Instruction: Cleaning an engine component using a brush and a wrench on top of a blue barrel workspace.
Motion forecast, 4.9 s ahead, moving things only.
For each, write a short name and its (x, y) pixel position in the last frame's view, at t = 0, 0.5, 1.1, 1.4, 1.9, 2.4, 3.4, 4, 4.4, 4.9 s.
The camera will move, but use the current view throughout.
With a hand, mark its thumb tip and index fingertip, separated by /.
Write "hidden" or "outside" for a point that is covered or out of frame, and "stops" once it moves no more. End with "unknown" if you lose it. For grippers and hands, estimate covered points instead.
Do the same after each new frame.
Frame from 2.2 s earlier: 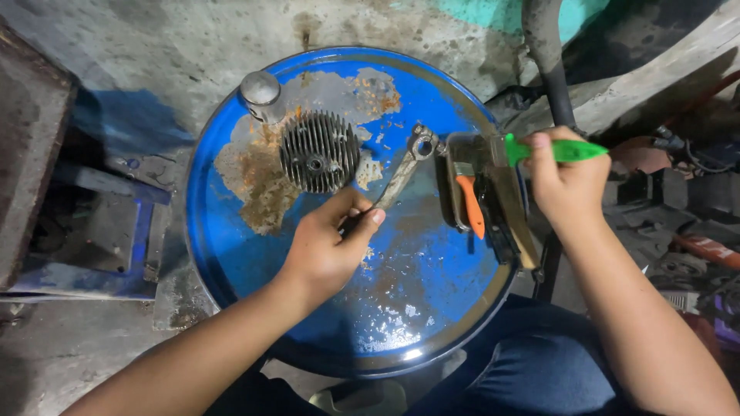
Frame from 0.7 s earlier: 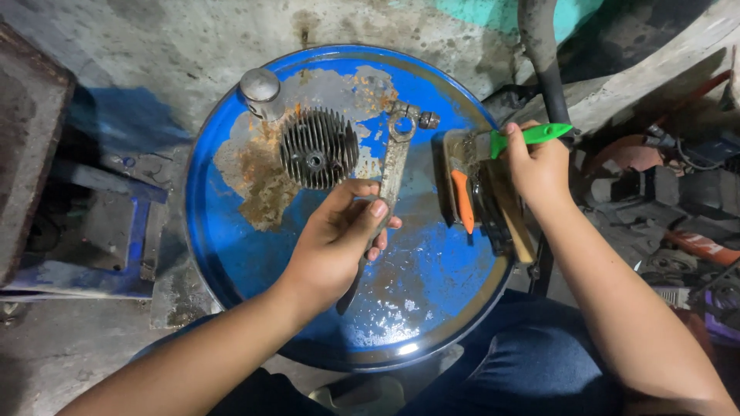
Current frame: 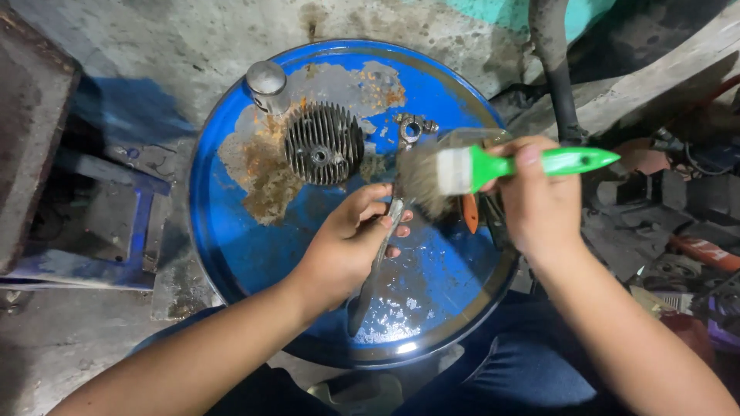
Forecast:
metal lever with ring clamp end: (393, 215) (386, 223) (393, 214) (380, 212) (355, 187) (352, 188) (378, 203) (405, 203) (405, 199) (398, 197)
green-handled paintbrush: (497, 166) (468, 182) (483, 167) (467, 185) (411, 225) (411, 224) (479, 187) (535, 162) (554, 143) (552, 128)
left hand: (387, 218)/(390, 190) (383, 219)/(383, 195) (385, 218)/(387, 189) (375, 203)/(372, 178) (346, 168)/(349, 170) (338, 163)/(343, 154) (371, 198)/(366, 166) (405, 206)/(398, 194) stops
right hand: (529, 149)/(510, 150) (488, 166)/(467, 174) (512, 154)/(487, 156) (491, 166)/(471, 173) (426, 206)/(417, 218) (441, 202)/(427, 211) (537, 191)/(507, 173) (580, 170)/(555, 149) (593, 150)/(568, 132) (587, 122)/(562, 115)

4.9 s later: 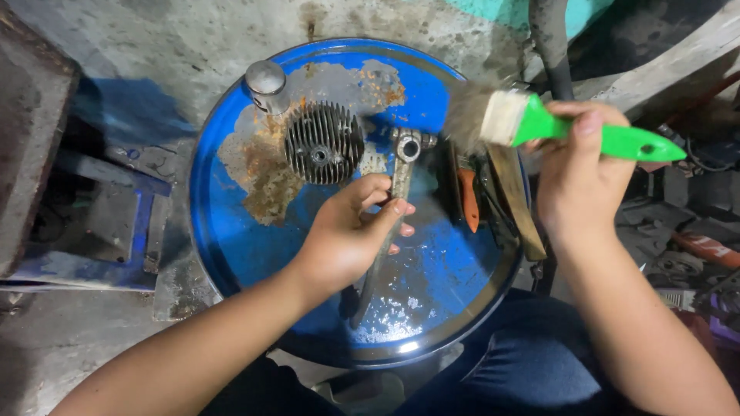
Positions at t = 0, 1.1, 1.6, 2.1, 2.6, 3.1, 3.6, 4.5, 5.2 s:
metal lever with ring clamp end: (398, 196) (382, 196) (384, 202) (384, 220) (389, 225) stops
green-handled paintbrush: (553, 126) (494, 174) (502, 168) stops
small black wire brush: (490, 208) (490, 208) (493, 214) (495, 220) (484, 201) (445, 212) (430, 217) (410, 223) (411, 226)
left hand: (401, 205)/(396, 195) (375, 202)/(373, 188) (381, 214)/(378, 200) (380, 229)/(378, 228) (384, 234)/(384, 227) (385, 237)/(373, 235) stops
right hand: (588, 119)/(563, 113) (491, 193)/(486, 174) (492, 190)/(501, 181) (499, 189)/(499, 186) (484, 203)/(485, 198) (427, 218)/(439, 214) (416, 226)/(428, 224) (426, 218)/(438, 213) (420, 233)/(426, 226)

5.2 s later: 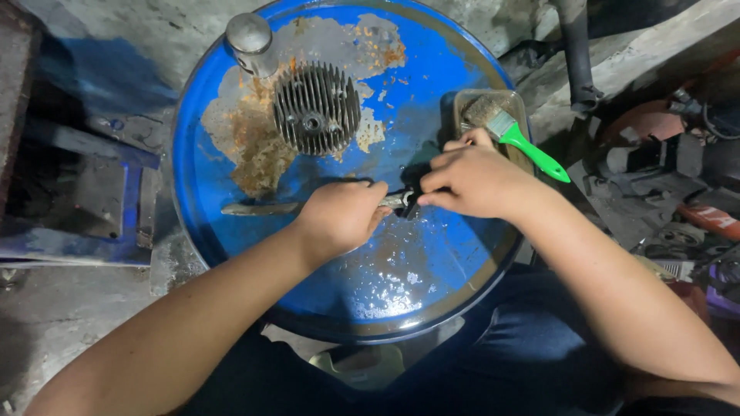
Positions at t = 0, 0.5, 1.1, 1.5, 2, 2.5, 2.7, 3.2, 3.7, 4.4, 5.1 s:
small black wire brush: (419, 196) (428, 195) (422, 193) (405, 197) (407, 189) (403, 195) (404, 191) (407, 181) (397, 184) (409, 189) (431, 175)
right hand: (422, 204)/(429, 197) (433, 203)/(441, 199) (425, 201)/(433, 195) (405, 199)/(416, 192) (413, 190)/(420, 184) (403, 185)/(422, 183) (403, 191)/(417, 188) (412, 181)/(422, 178) (402, 185)/(411, 188) (412, 187)/(424, 185) (440, 168)/(447, 163)

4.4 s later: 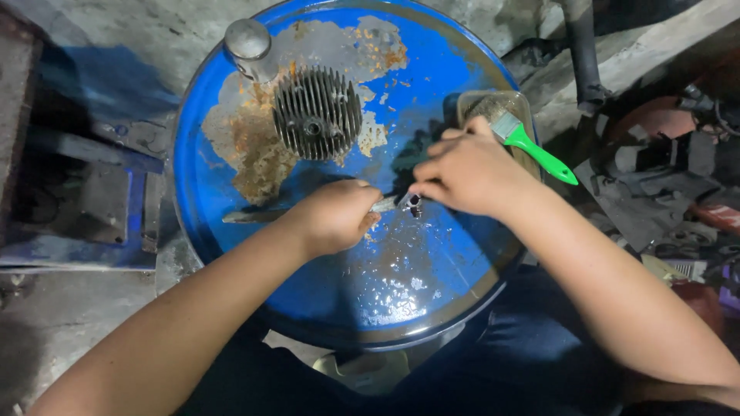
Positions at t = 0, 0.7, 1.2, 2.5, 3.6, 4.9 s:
small black wire brush: (412, 193) (434, 179) (433, 168) (439, 186) (440, 188) (421, 188)
right hand: (415, 192)/(427, 189) (443, 171)/(451, 166) (450, 170)/(438, 159) (457, 193)/(445, 189) (461, 193)/(450, 186) (434, 197)/(425, 187)

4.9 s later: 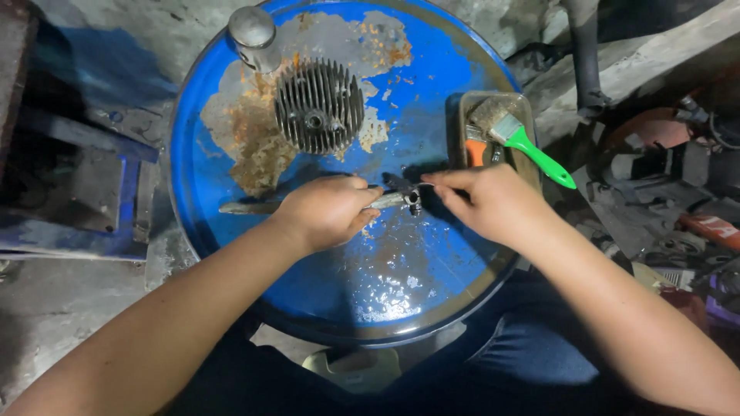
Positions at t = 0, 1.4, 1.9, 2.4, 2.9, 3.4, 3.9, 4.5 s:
small black wire brush: (421, 185) (429, 214) (420, 206) (416, 207) (427, 205) (439, 197) (434, 200) (429, 202)
right hand: (433, 194)/(425, 184) (446, 222)/(444, 220) (442, 205)/(436, 204) (423, 204)/(433, 208) (437, 203)/(447, 204) (460, 199)/(458, 188) (445, 206)/(452, 198) (442, 208)/(450, 200)

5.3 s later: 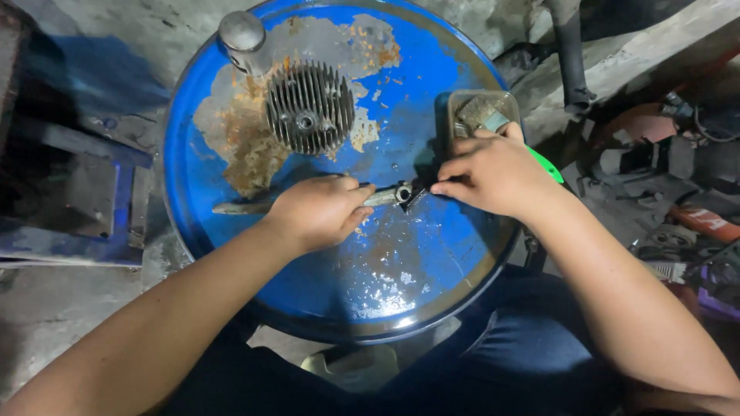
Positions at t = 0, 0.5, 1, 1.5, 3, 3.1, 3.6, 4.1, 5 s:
small black wire brush: (425, 191) (418, 198) (424, 192) (414, 186) (409, 190) (407, 192) (408, 183) (400, 201) (395, 202)
right hand: (436, 192)/(444, 184) (424, 197)/(430, 192) (432, 189)/(444, 184) (421, 188)/(435, 181) (417, 194)/(432, 189) (415, 194)/(429, 188) (418, 186)/(434, 180) (411, 203)/(427, 194) (405, 202)/(421, 194)

